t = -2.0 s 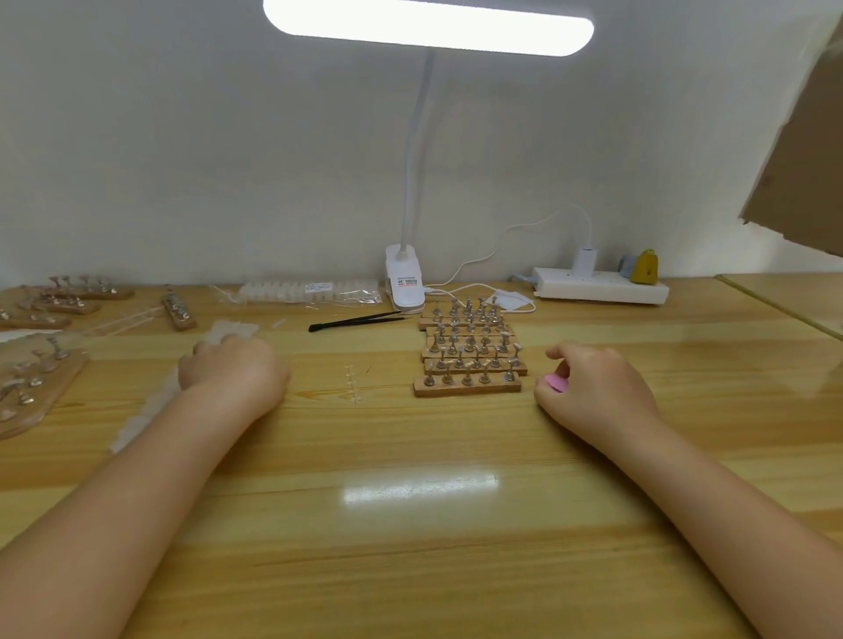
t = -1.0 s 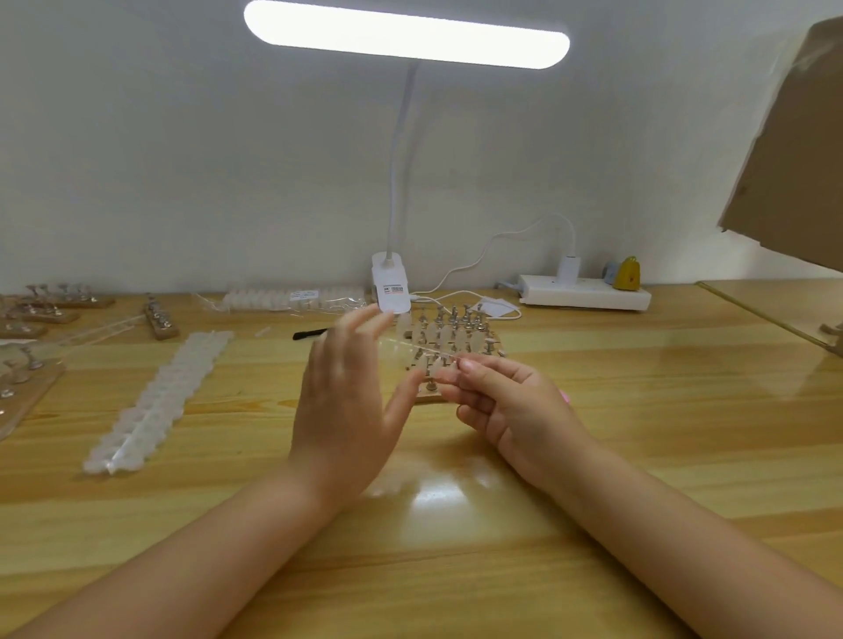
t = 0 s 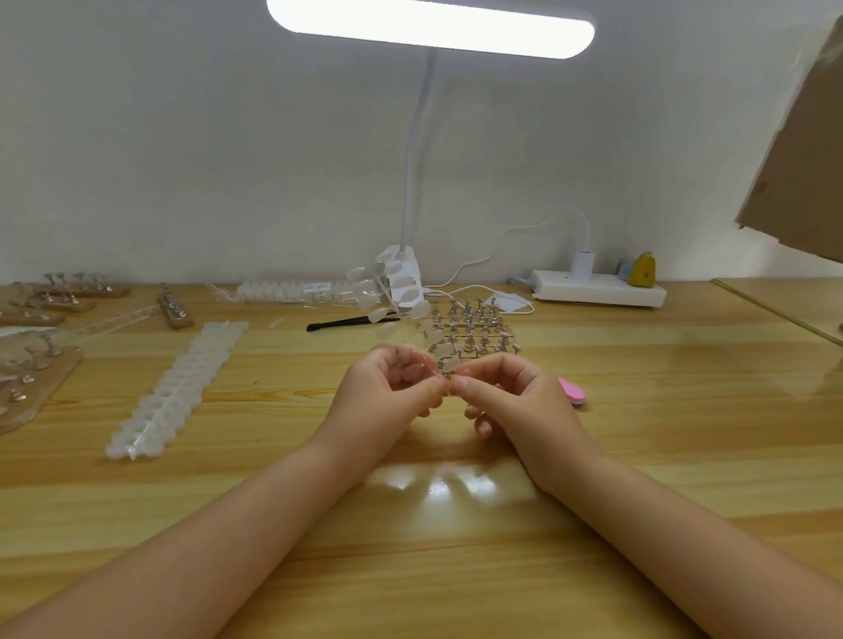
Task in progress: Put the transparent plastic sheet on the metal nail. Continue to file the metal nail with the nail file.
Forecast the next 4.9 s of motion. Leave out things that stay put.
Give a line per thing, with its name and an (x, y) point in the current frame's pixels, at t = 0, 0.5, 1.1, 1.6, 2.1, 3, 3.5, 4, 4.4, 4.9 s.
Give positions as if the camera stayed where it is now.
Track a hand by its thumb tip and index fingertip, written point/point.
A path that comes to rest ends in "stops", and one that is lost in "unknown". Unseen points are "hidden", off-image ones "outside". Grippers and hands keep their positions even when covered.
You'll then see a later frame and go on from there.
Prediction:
clear plastic strip of nail tips: (402, 314) (424, 310) (434, 320) (366, 311) (363, 329) (356, 365) stops
pink and purple oval nail file: (569, 391) (569, 391) (569, 391) (569, 391) (569, 391) (542, 362) (528, 346) (468, 396) (412, 377) (439, 379)
wooden board with metal nail stands: (467, 386) (467, 386) (467, 386) (467, 386) (467, 386) (466, 403) (469, 404) (465, 405) stops
single clear plastic nail tip: hidden hidden (456, 390) (493, 350) hidden hidden hidden hidden hidden (468, 362)
left hand: (447, 384)/(435, 364) (435, 379)/(429, 364) (451, 393)/(446, 362) (392, 374)/(386, 345) (402, 373)/(401, 335) (400, 377)/(410, 345) (434, 388)/(423, 359) (476, 387)/(465, 369) (425, 366)/(428, 361) (452, 384)/(445, 353)
right hand: (449, 387)/(456, 383) (442, 401)/(450, 403) (455, 391)/(452, 402) (489, 354)/(491, 369) (524, 358)/(528, 367) (534, 362)/(538, 370) (528, 325)/(530, 334) (469, 360)/(465, 371) (474, 379)/(484, 391) (473, 360)/(466, 374)

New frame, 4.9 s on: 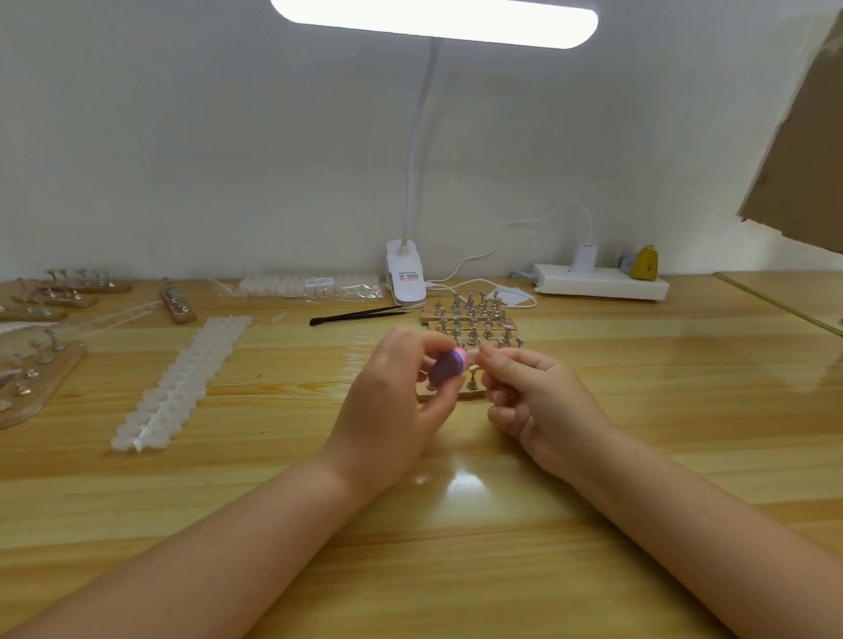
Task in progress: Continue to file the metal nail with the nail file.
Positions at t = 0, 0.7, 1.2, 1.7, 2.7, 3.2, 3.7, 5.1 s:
pink and purple oval nail file: (447, 366) (489, 392) (472, 380) (492, 389) (477, 386) (464, 380) (491, 398) (461, 377)
left hand: (456, 375)/(450, 344) (482, 396)/(494, 371) (469, 381)/(478, 357) (477, 390)/(494, 367) (474, 383)/(487, 369) (458, 375)/(467, 356) (478, 395)/(497, 382) (462, 386)/(485, 375)
right hand: (478, 351)/(471, 365) (474, 371)/(472, 372) (472, 368)/(478, 383) (471, 385)/(478, 388) (472, 358)/(473, 377) (472, 356)/(479, 383) (464, 376)/(476, 387) (465, 355)/(460, 374)

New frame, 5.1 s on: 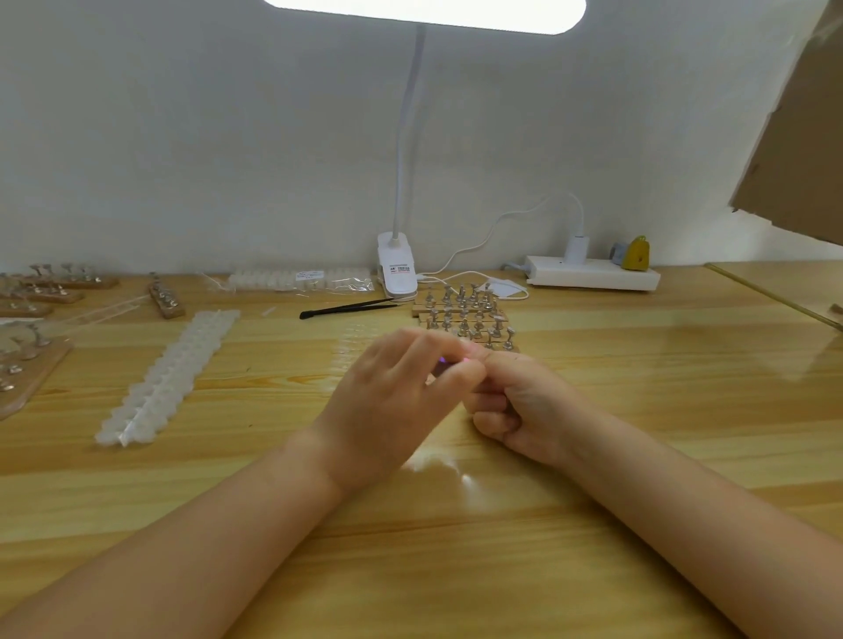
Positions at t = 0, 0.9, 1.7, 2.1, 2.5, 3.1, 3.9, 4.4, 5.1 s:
pink and purple oval nail file: (445, 366) (461, 372) (449, 368) (391, 329) (363, 328) (401, 339) (454, 372) (447, 361) (457, 367)
single clear plastic nail tip: hidden hidden hidden (474, 337) (468, 348) (460, 364) (468, 363) (467, 365) (473, 362)
left hand: (450, 377)/(473, 365) (459, 376)/(480, 365) (446, 376)/(463, 357) (397, 327)/(393, 318) (370, 318)/(363, 309) (411, 342)/(408, 323) (454, 375)/(453, 358) (452, 367)/(458, 341) (459, 372)/(466, 345)
right hand: (454, 346)/(449, 365) (453, 346)/(448, 366) (448, 349)/(466, 379) (469, 336)/(476, 373) (409, 449)/(420, 422) (460, 367)/(456, 372) (469, 367)/(465, 377) (469, 361)/(464, 373) (473, 358)/(468, 370)

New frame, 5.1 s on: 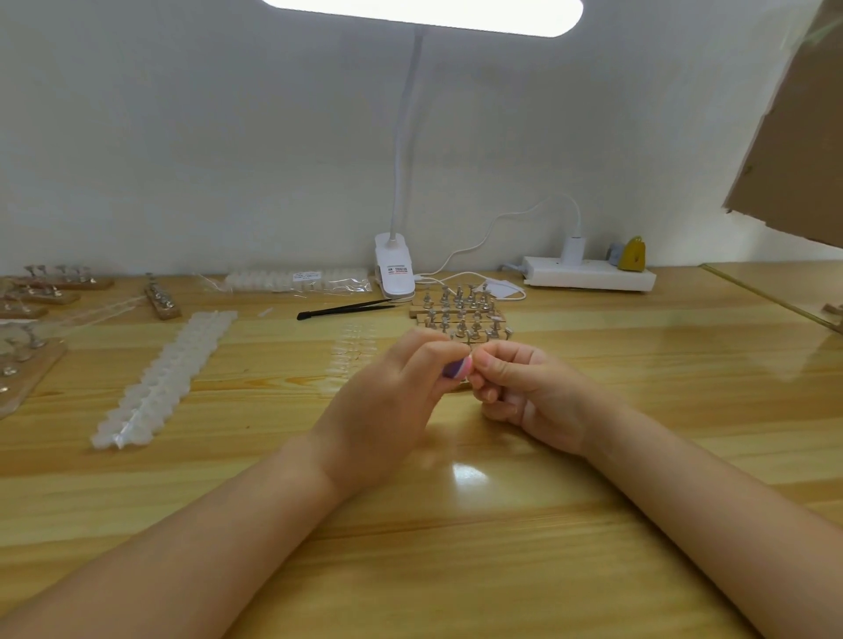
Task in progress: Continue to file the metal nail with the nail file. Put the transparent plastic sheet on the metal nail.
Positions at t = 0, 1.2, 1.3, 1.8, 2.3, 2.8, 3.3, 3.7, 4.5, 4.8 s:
pink and purple oval nail file: (456, 368) (447, 359) (453, 358) (431, 366) (452, 439) stops
small metal nail stand: hidden hidden hidden hidden hidden hidden (500, 370) (494, 346) (453, 363) (455, 364)
single clear plastic nail tip: (472, 362) (465, 367) (466, 368) (477, 358) (464, 366) (434, 356) (406, 351) (413, 344) (448, 360) (449, 361)
left hand: (458, 372)/(464, 345) (450, 361)/(455, 334) (456, 360)/(459, 335) (437, 371)/(437, 355) (465, 385)/(465, 355) (455, 363)/(437, 354) (407, 344)/(399, 338) (416, 342)/(407, 336) (452, 367)/(444, 359) (458, 373)/(448, 362)
right hand: (472, 359)/(466, 370) (470, 360)/(462, 378) (468, 360)/(462, 378) (471, 346)/(475, 367) (463, 361)/(459, 381) (482, 314)/(472, 360) (492, 362)/(504, 369) (491, 350)/(489, 349) (458, 368)/(446, 370) (464, 369)/(452, 370)

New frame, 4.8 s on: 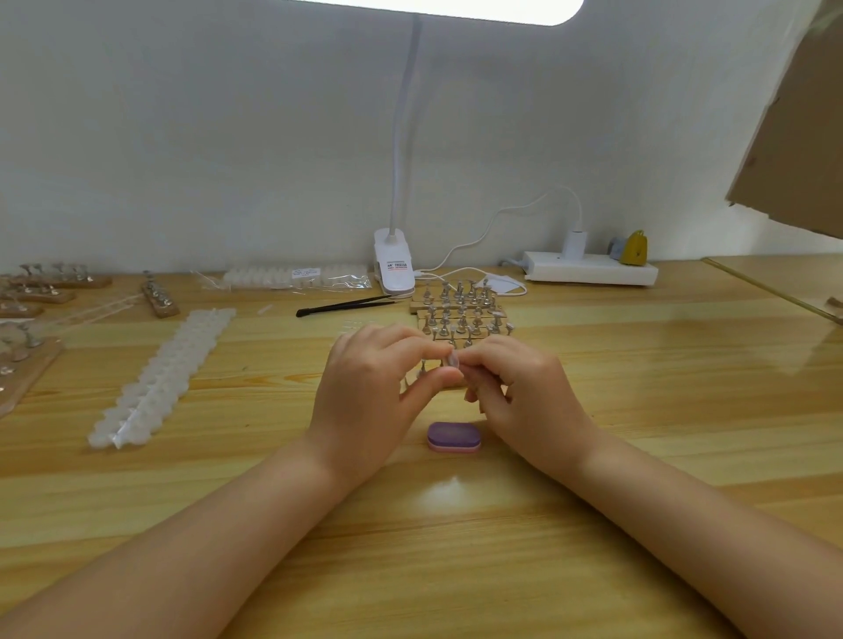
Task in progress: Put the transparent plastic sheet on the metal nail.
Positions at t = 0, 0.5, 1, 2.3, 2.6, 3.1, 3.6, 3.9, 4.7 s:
clear plastic strip of nail tips: (350, 343) (350, 343) (362, 347) (442, 287) (460, 299) (464, 320) (443, 284) stops
small metal nail stand: (456, 360) (506, 326) (503, 361) hidden hidden hidden hidden hidden hidden
single clear plastic nail tip: (450, 357) (506, 318) (503, 351) hidden hidden hidden hidden hidden hidden
left hand: (460, 369)/(449, 358) (350, 341)/(338, 321) (378, 357)/(352, 364) (428, 341)/(433, 343) (434, 351)/(439, 356) (409, 332)/(435, 339) (423, 338)/(419, 327) (433, 344)/(427, 342) (449, 348)/(454, 363)
right hand: (465, 365)/(453, 366) (501, 328)/(499, 331) (494, 358)/(496, 361) (452, 344)/(450, 342) (467, 327)/(452, 316) (472, 312)/(459, 314) (453, 341)/(444, 341) (442, 355)/(443, 355) (460, 359)/(452, 363)

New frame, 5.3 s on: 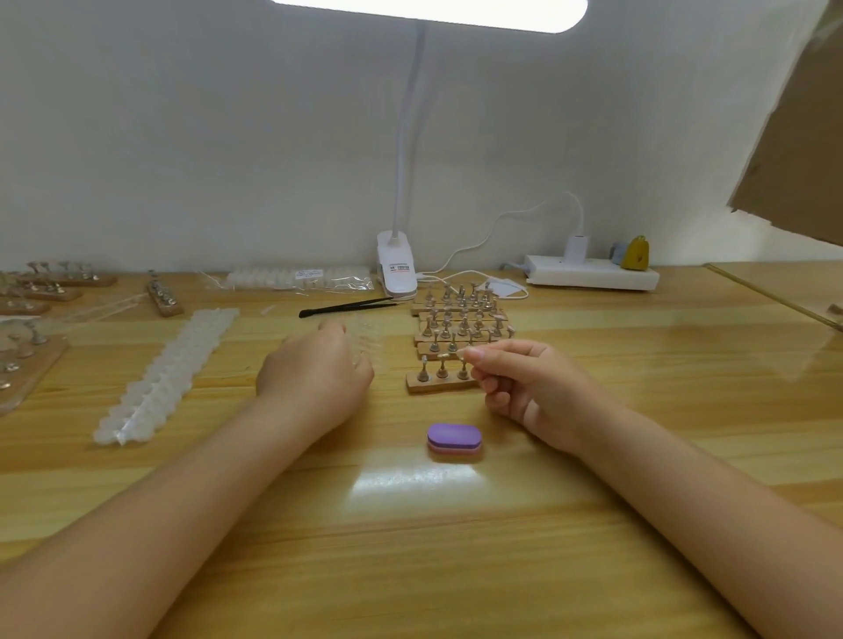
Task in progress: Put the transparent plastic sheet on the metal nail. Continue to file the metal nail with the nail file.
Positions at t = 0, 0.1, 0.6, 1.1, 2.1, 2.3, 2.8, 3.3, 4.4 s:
pink and purple oval nail file: (454, 437) (454, 437) (455, 387) (465, 364) (454, 362) (440, 357) (450, 354) (438, 354) (443, 358)
left hand: (363, 344)/(335, 324) (365, 337)/(325, 327) (450, 399)/(467, 373) (458, 363)/(473, 337) (454, 362)/(460, 342) (434, 365)/(442, 343) (447, 357)/(442, 340) (437, 361)/(433, 344) (436, 355)/(434, 344)

